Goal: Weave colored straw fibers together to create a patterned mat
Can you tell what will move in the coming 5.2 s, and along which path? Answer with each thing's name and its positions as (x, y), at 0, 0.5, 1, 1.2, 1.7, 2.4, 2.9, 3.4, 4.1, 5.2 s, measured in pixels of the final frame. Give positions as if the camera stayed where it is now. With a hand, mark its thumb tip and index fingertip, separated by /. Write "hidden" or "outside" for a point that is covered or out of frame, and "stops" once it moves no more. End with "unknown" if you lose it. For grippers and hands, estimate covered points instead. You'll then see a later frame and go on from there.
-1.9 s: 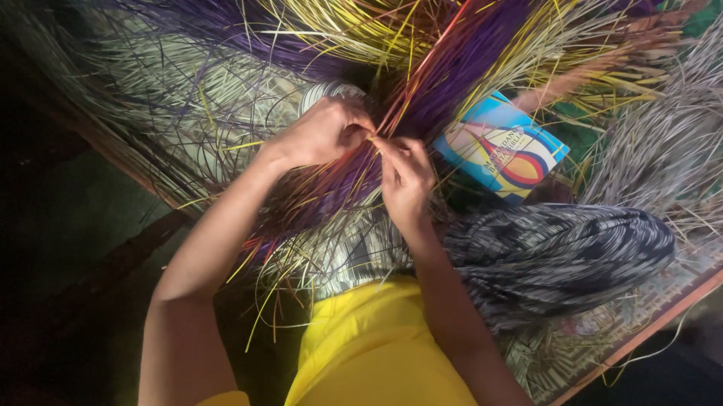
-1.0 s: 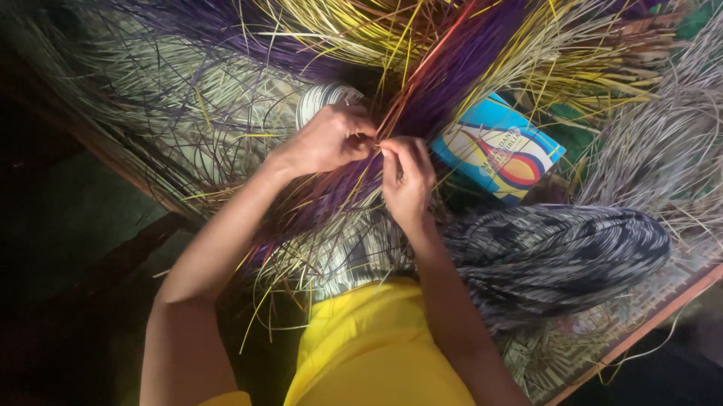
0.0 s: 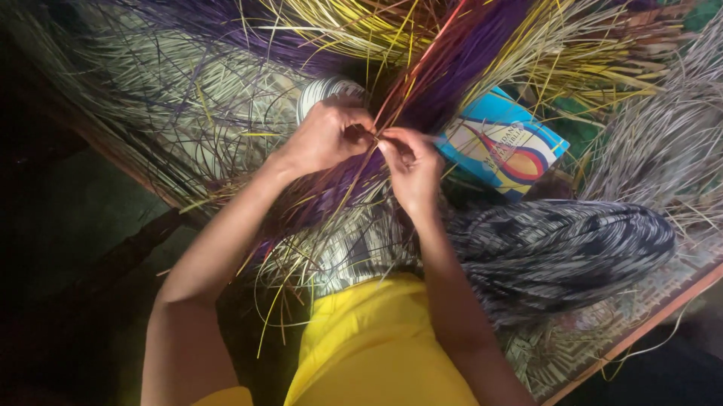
red and yellow straw weaving: (375, 134) (373, 131) (379, 131) (375, 131) (374, 130) (372, 133) (374, 131) (374, 136) (375, 134) (386, 147)
left hand: (367, 144)/(373, 134) (369, 138)/(372, 132) (374, 138)/(376, 131) (371, 136)/(374, 131) (375, 138)/(375, 134) (368, 143)/(369, 137) (373, 134)/(370, 136) (373, 146)/(369, 139) (370, 142)/(355, 132) (389, 165)/(377, 141)
right hand: (380, 142)/(384, 134) (384, 143)/(370, 140) (387, 139)/(390, 131) (369, 146)/(382, 134) (381, 140)/(382, 137) (380, 146)/(385, 132) (383, 141)/(370, 140) (384, 135)/(383, 130) (383, 140)/(380, 133) (364, 131)/(395, 95)

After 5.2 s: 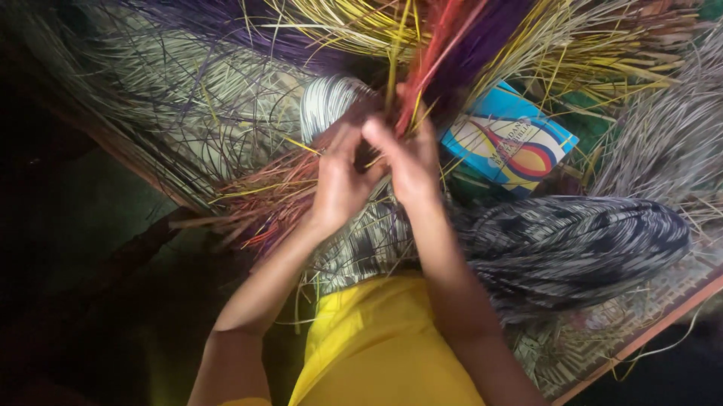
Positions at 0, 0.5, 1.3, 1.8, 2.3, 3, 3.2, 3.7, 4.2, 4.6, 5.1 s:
red and yellow straw weaving: (386, 144) (378, 134) (372, 133) (358, 132) (364, 136) stops
left hand: (390, 162)/(377, 138) (368, 147)/(369, 134) (372, 147)/(369, 159) (351, 136)/(377, 141) (359, 138)/(369, 151) (362, 138)/(376, 149) (360, 132)/(375, 151) (361, 135)/(370, 151) (358, 134)/(372, 150) (359, 130)/(371, 147) (362, 131)/(376, 141)
right hand: (364, 128)/(395, 91) (433, 68)/(417, 92) (449, 43)/(441, 54) (391, 113)/(386, 76) (364, 162)/(388, 105) (362, 156)/(381, 110) (364, 157)/(396, 108) (363, 155)/(396, 110) (366, 154)/(398, 108) (361, 160)/(396, 109) (368, 152)/(397, 110)

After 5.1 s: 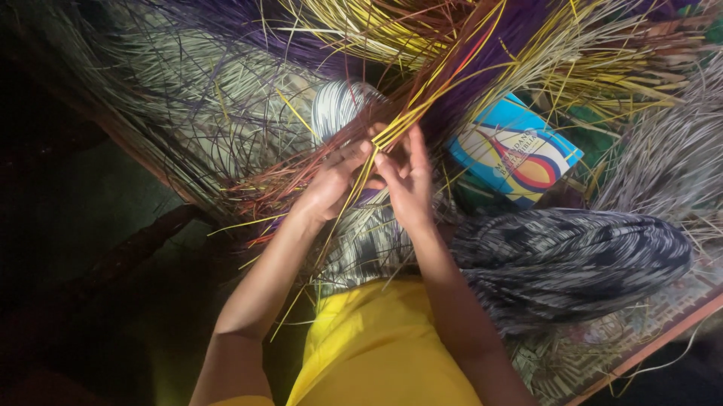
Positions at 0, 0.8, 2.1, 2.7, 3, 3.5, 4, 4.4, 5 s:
single yellow straw strand: hidden hidden hidden hidden hidden hidden hidden (464, 127) (460, 175)
left hand: (374, 135)/(387, 146) (383, 157)/(373, 121) (390, 159)/(383, 145) (372, 170)/(360, 161) (377, 167)/(367, 159) (372, 160)/(365, 161) (372, 173)/(367, 175) (370, 174)/(359, 154) (389, 179)/(357, 148)
right hand: (378, 156)/(408, 117) (378, 118)/(386, 79) (440, 49)/(444, 34) (375, 148)/(380, 137) (370, 146)/(372, 138) (411, 150)/(406, 142) (390, 97)/(393, 87) (467, 128)/(469, 120) (474, 170)/(468, 166)

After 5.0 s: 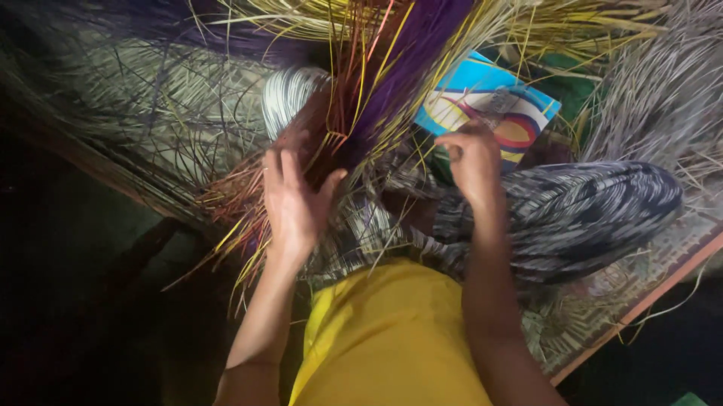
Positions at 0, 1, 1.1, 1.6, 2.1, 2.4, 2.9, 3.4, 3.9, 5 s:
single yellow straw strand: (430, 150) (414, 182) (414, 182) (365, 115) (300, 123) (309, 125) (324, 130) hidden hidden hidden
left hand: (347, 170)/(304, 143) (422, 202)/(415, 201) (425, 206)/(417, 204) (223, 139)/(245, 125) (317, 139)/(329, 136) (324, 131)/(327, 128) (328, 134)/(334, 131) (336, 137)/(339, 132) (337, 137)/(340, 131) (329, 126)/(331, 123)
right hand: (445, 143)/(438, 140) (427, 185)/(421, 182) (428, 186)/(422, 182) (410, 134)/(405, 129) (345, 139)/(337, 141) (350, 138)/(347, 135) (358, 142)/(354, 143) (362, 138)/(357, 138) (350, 141)/(348, 134) (342, 132)/(339, 129)

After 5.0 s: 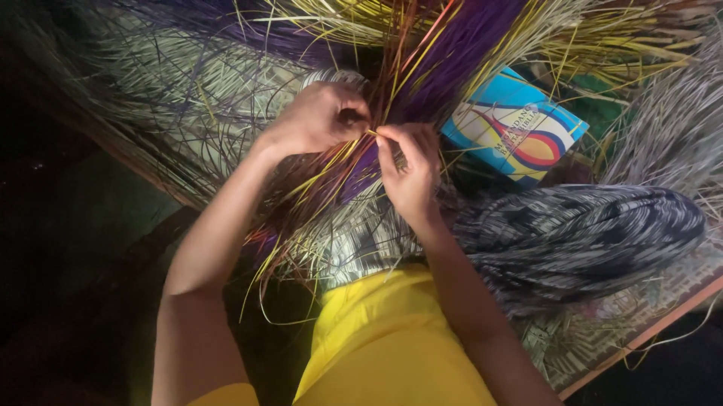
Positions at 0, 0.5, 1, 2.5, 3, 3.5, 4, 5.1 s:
left hand: (365, 129)/(367, 126) (354, 124)/(358, 127) (352, 125)/(353, 130) (357, 130)/(360, 124) (354, 134)/(361, 130) (359, 136)/(363, 132) (357, 135)/(358, 136) (361, 131)/(365, 127)
right hand: (379, 135)/(378, 132) (374, 135)/(369, 121) (377, 134)/(357, 131) (365, 135)/(356, 140) (345, 157)/(338, 161) (329, 197)/(317, 191) (359, 153)/(364, 140) (369, 134)/(367, 131)

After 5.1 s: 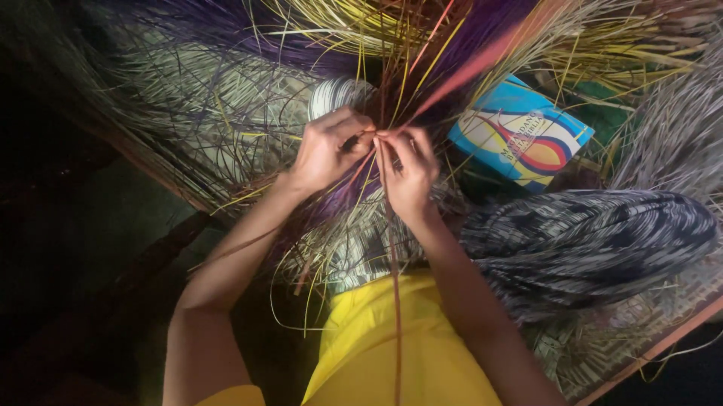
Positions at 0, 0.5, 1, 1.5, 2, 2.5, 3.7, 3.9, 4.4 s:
left hand: (371, 135)/(375, 132) (370, 141)/(358, 150) (374, 147)/(369, 149) (376, 134)/(380, 126) (371, 126)/(376, 127) (375, 130)/(376, 126) (380, 143)/(382, 134) stops
right hand: (379, 138)/(377, 135) (380, 139)/(382, 133) (378, 129)/(383, 122) (377, 129)/(379, 126) (378, 145)/(367, 144) (385, 131)/(385, 124) (383, 124)/(387, 128) (387, 125)/(388, 125) (384, 148)/(381, 128)

